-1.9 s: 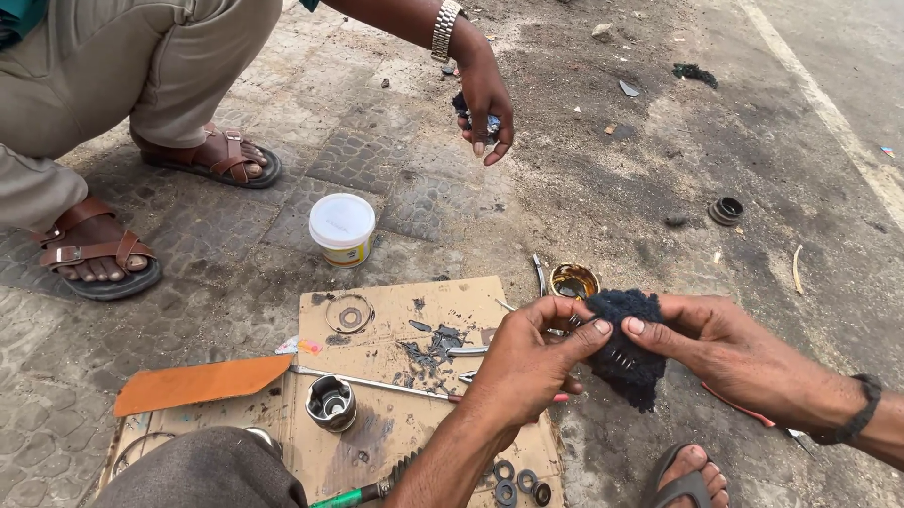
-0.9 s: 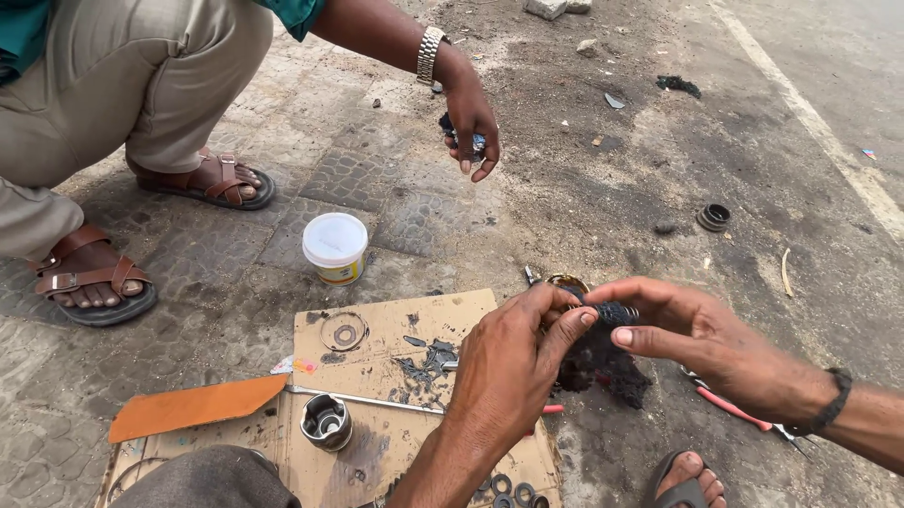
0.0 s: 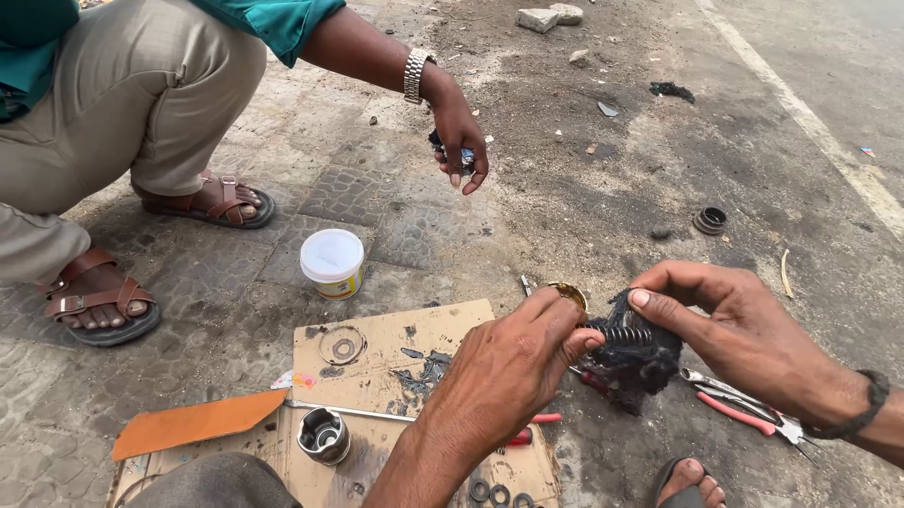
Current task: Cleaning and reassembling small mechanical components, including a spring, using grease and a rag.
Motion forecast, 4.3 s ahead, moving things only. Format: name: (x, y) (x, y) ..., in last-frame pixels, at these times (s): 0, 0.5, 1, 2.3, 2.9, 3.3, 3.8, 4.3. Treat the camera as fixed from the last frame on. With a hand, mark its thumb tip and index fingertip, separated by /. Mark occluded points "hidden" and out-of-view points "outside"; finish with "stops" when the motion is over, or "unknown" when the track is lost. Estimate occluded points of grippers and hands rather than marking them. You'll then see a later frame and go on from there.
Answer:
small metal coil spring: (619, 333) (570, 293) (597, 308) (591, 321) (575, 330) (567, 355) (560, 335) (563, 344)
dark greasy rag: (636, 349) (552, 282) (584, 352) (589, 357) (591, 373) (581, 385) (585, 372) (580, 368)
left hand: (598, 339)/(569, 335) (538, 289)/(537, 307) (560, 303)/(561, 352) (556, 314)/(555, 370) (586, 343)/(569, 328) (568, 371)/(550, 365) (559, 334)/(567, 358) (551, 340)/(532, 359)
right hand: (642, 303)/(634, 309) (629, 339)/(606, 319) (609, 329)/(599, 316) (616, 314)/(605, 317) (621, 334)/(612, 337) (604, 357)/(600, 349) (599, 365)/(594, 362) (593, 359)/(592, 364)

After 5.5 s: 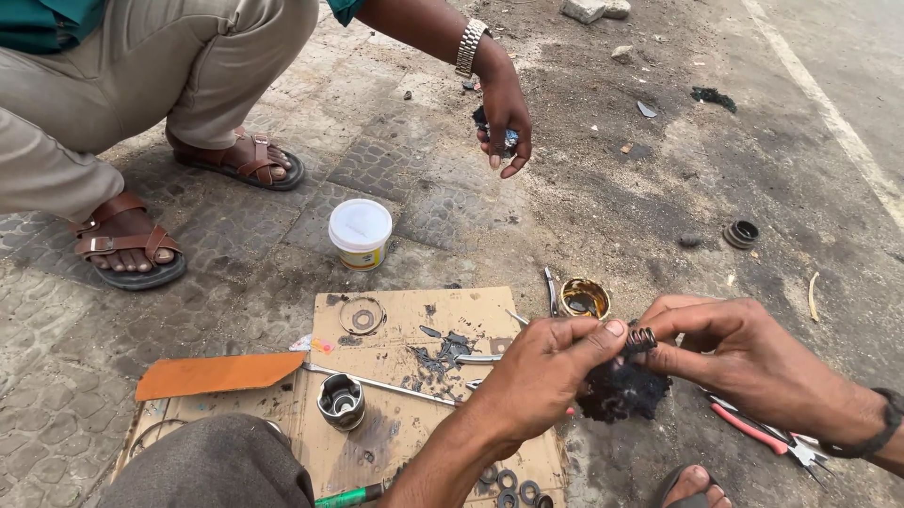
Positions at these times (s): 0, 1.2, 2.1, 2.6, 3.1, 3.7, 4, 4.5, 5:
small metal coil spring: (633, 340) (623, 324) (636, 306) (645, 317) (648, 322) (642, 329) (643, 348) (632, 321) (644, 332)
dark greasy rag: (623, 381) (636, 351) (678, 368) (681, 370) (682, 375) (678, 369) (682, 375) (678, 376) (682, 381)
left hand: (623, 328)/(630, 364) (626, 342)/(594, 334) (627, 316)/(620, 331) (656, 336)/(626, 332) (654, 341)/(628, 339) (653, 339)/(632, 347) (646, 330)/(660, 351) (632, 332)/(635, 339) (643, 349)/(635, 340)
right hand: (646, 361)/(632, 353) (654, 341)/(663, 339) (654, 322)/(636, 345) (669, 331)/(661, 337) (671, 325)/(663, 335) (672, 326)/(666, 325) (673, 322)/(672, 331) (653, 329)/(653, 336) (650, 355)/(638, 354)

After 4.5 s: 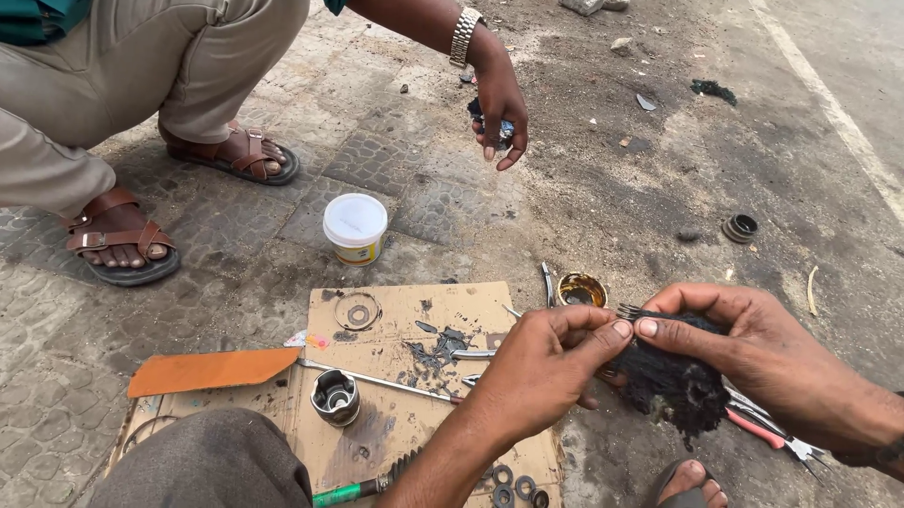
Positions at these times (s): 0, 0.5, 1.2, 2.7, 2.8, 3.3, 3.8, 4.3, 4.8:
small metal coil spring: (626, 319) (638, 331) (643, 317) (634, 328) (637, 327) (639, 324) (636, 321) (628, 321) (650, 326)
dark greasy rag: (672, 375) (677, 381) (673, 367) (674, 339) (679, 352) (676, 359) (663, 379) (652, 376) (684, 388)
left hand: (625, 332)/(629, 338) (636, 348)/(629, 339) (623, 345)/(625, 327) (619, 328)/(637, 368) (631, 342)/(641, 380) (632, 337)/(634, 375) (626, 344)/(601, 347) (620, 346)/(591, 344) (629, 351)/(638, 388)
right hand: (647, 328)/(648, 334) (645, 354)/(632, 353) (650, 339)/(642, 346) (654, 350)/(645, 343) (657, 339)/(650, 335) (661, 334)/(654, 341) (651, 321)/(630, 337) (658, 310)/(638, 340) (677, 327)/(653, 355)

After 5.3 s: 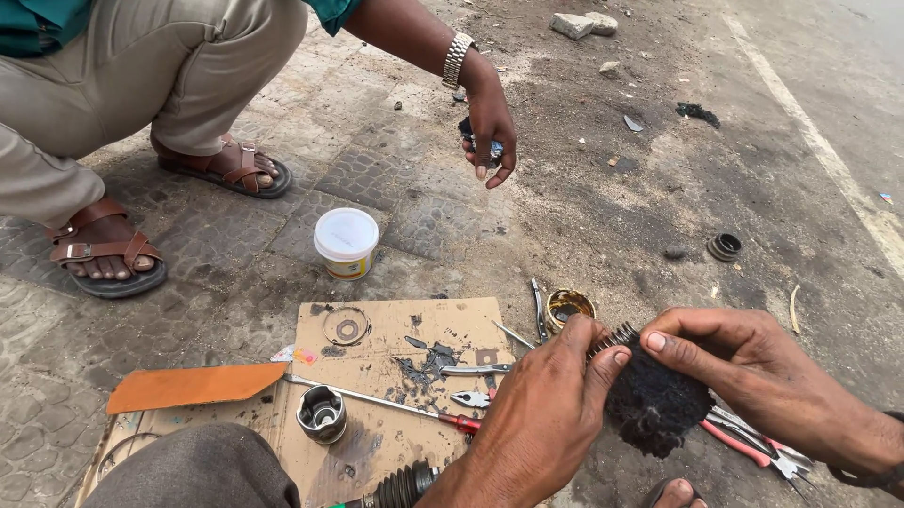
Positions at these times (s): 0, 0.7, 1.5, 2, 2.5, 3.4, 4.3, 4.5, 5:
small metal coil spring: (610, 343) (615, 353) (629, 341) (626, 348) (653, 349) (640, 346) (648, 340) (630, 368) (636, 343)
dark greasy rag: (657, 397) (672, 390) (689, 376) (647, 399) (658, 404) (671, 405) (673, 419) (660, 443) (646, 421)
left hand: (622, 349)/(598, 350) (629, 346)/(611, 347) (638, 359)/(622, 351) (629, 382)/(595, 358) (624, 351)/(615, 408) (574, 302)/(586, 340) (619, 331)/(647, 374) (607, 353)/(618, 414) (618, 337)/(622, 361)
right hand: (656, 344)/(640, 359) (668, 338)/(660, 351) (686, 321)/(671, 328) (634, 352)/(618, 357) (652, 372)/(649, 373) (646, 366)/(653, 376) (678, 354)/(679, 364) (653, 378)/(649, 391) (665, 353)/(668, 375)

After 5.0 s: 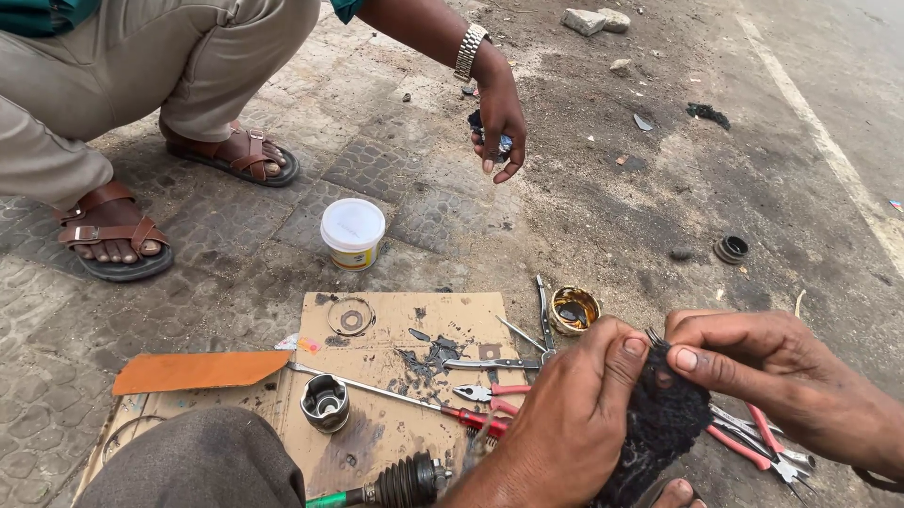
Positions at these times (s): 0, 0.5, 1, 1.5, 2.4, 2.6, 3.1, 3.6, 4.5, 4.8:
small metal coil spring: (651, 343) (656, 348) (653, 345) (637, 375) (643, 338) (649, 336) (645, 337) (643, 350) (638, 335) (638, 346)
dark greasy rag: (660, 421) (663, 414) (661, 429) (647, 440) (656, 405) (660, 398) (672, 398) (678, 404) (630, 392) (640, 420)
left hand: (638, 334)/(638, 359) (638, 337)/(655, 378) (633, 330)/(635, 357) (614, 349)/(594, 424) (630, 366)/(620, 341) (629, 356)/(635, 370) (639, 358)/(627, 357) (645, 364)/(640, 377) (616, 334)/(614, 349) (608, 330)/(625, 386)
right hand: (679, 355)/(681, 376) (692, 342)/(692, 362) (674, 363)/(658, 335) (662, 372)/(644, 361) (647, 347)/(641, 354) (655, 358)/(642, 360) (667, 350)/(661, 356) (658, 368)/(655, 375) (653, 352)/(649, 366) (666, 355)/(666, 372)

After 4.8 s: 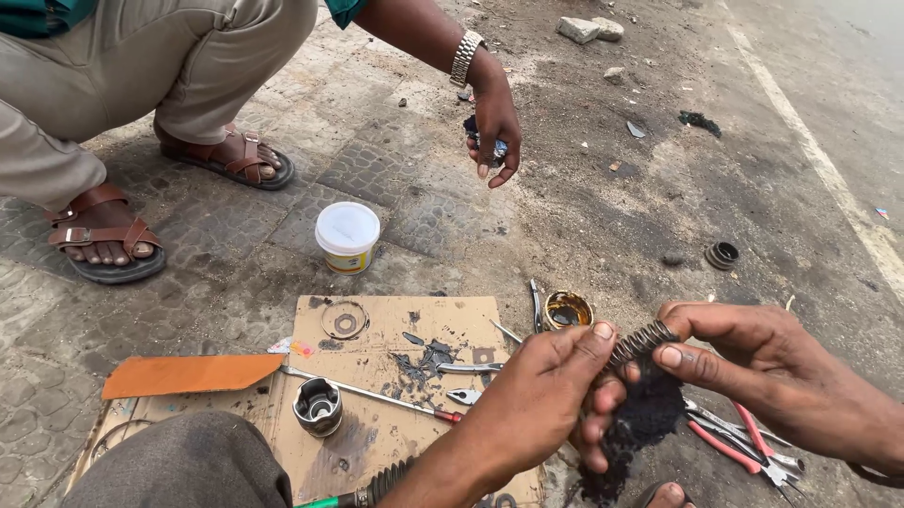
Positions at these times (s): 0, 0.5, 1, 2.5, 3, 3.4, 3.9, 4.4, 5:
small metal coil spring: (637, 344) (644, 353) (646, 347) (634, 334) (628, 340) (618, 345) (667, 358) (654, 348) (649, 354)
dark greasy rag: (640, 418) (655, 411) (652, 427) (630, 407) (690, 398) (679, 404) (714, 399) (714, 402) (720, 405)
left hand: (609, 328)/(625, 384) (628, 343)/(639, 386) (630, 338)/(643, 399) (631, 357)/(629, 373) (602, 322)/(616, 387) (641, 365)/(617, 355) (648, 344)/(673, 407) (634, 343)/(650, 404) (668, 383)/(632, 368)
right hand: (665, 354)/(665, 371) (680, 355)/(692, 373) (672, 359)/(667, 376) (654, 359)/(636, 344) (654, 358)/(646, 359) (658, 358)/(651, 357) (696, 351)/(691, 359) (673, 372)/(673, 370) (678, 361)/(686, 370)

